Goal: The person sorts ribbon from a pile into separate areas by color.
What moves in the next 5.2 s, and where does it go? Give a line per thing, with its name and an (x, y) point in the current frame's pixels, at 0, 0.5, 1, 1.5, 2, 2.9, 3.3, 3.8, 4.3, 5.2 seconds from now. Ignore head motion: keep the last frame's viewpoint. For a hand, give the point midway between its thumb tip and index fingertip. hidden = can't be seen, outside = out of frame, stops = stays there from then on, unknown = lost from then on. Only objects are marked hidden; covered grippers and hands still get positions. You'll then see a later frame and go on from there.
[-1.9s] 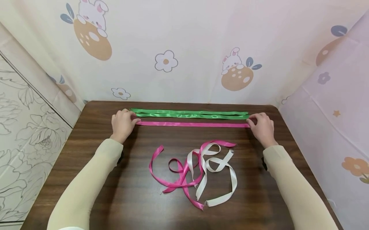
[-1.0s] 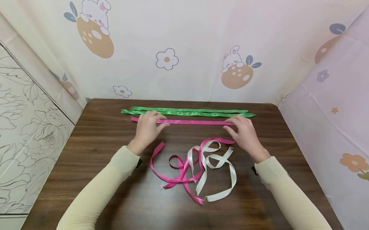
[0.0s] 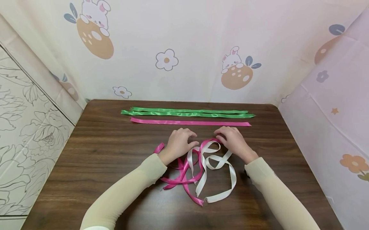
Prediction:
pink satin ribbon: (199, 176) (200, 176) (199, 170) (193, 160) (203, 136) (191, 127) (198, 124) (198, 123) (194, 123) (192, 127)
left hand: (203, 141) (209, 146) (208, 147) (209, 142) (206, 136) (178, 129) (162, 124) (147, 122) (137, 121) (136, 124)
right hand: (222, 136) (219, 140) (219, 142) (224, 139) (229, 133) (253, 126) (263, 123) (265, 123) (262, 124) (256, 128)

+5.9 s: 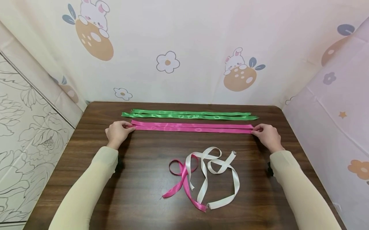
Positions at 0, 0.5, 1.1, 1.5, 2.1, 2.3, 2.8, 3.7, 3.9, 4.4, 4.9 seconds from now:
pink satin ribbon: (184, 173) (184, 173) (184, 173) (184, 173) (184, 173) (184, 173) (184, 173) (184, 173) (182, 173) (181, 171) (177, 152)
left hand: (137, 127) (134, 127) (132, 121) (139, 121) (161, 138) (165, 145) (170, 151) (177, 163) (178, 164) (177, 162) (173, 153)
right hand: (260, 132) (261, 131) (269, 129) (271, 127) (240, 136) (232, 140) (218, 145) (188, 159) (185, 163) (186, 161) (190, 152)

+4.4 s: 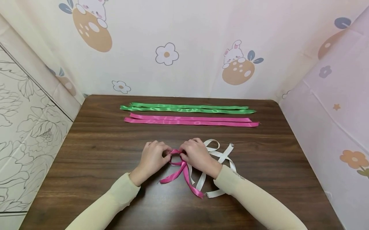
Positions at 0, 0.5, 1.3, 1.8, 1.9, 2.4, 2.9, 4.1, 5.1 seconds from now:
pink satin ribbon: (180, 163) (176, 144) (181, 129) (188, 126) (189, 126) (194, 125) (194, 126) (192, 128) (190, 128)
left hand: (176, 154) (172, 145) (161, 130) (152, 128) (150, 128) (140, 129) (137, 127) (133, 124) (130, 124)
right hand: (185, 154) (190, 144) (211, 130) (235, 124) (240, 123) (259, 122) (265, 123) (259, 128) (259, 128)

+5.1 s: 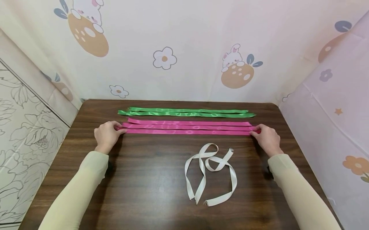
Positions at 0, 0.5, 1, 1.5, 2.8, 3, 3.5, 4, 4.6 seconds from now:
white satin ribbon: (202, 155) (202, 155) (202, 155) (202, 155) (202, 155) (202, 155) (202, 155) (205, 151) (211, 143)
left hand: (128, 129) (127, 128) (132, 124) (139, 126) (184, 137) (193, 140) (206, 146) (210, 150) (209, 146)
right hand: (259, 132) (263, 131) (267, 127) (259, 126) (227, 141) (225, 143) (223, 147) (221, 150) (226, 144)

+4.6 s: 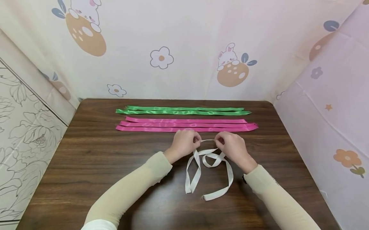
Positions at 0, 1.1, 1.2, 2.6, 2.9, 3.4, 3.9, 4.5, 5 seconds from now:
white satin ribbon: (208, 140) (202, 124) (203, 123) (189, 132) (189, 136) stops
left hand: (206, 142) (188, 123) (184, 122) (139, 132) (138, 135) (139, 138) (138, 138) (137, 136) (146, 136)
right hand: (222, 141) (229, 126) (231, 125) (250, 133) (250, 137) (248, 140) (249, 140) (255, 138) (253, 138)

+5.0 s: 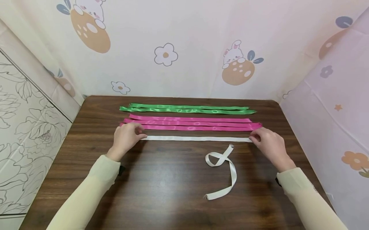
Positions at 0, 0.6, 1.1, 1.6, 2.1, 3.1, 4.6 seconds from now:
white satin ribbon: (225, 158) (225, 158) (225, 158) (224, 157) (216, 156) (214, 145) (193, 141)
left hand: (150, 134) (180, 142) (205, 149) (216, 154) (213, 158) (206, 144) (149, 138)
right hand: (258, 138) (244, 144) (231, 148) (226, 152) (223, 157) (232, 147) (248, 144)

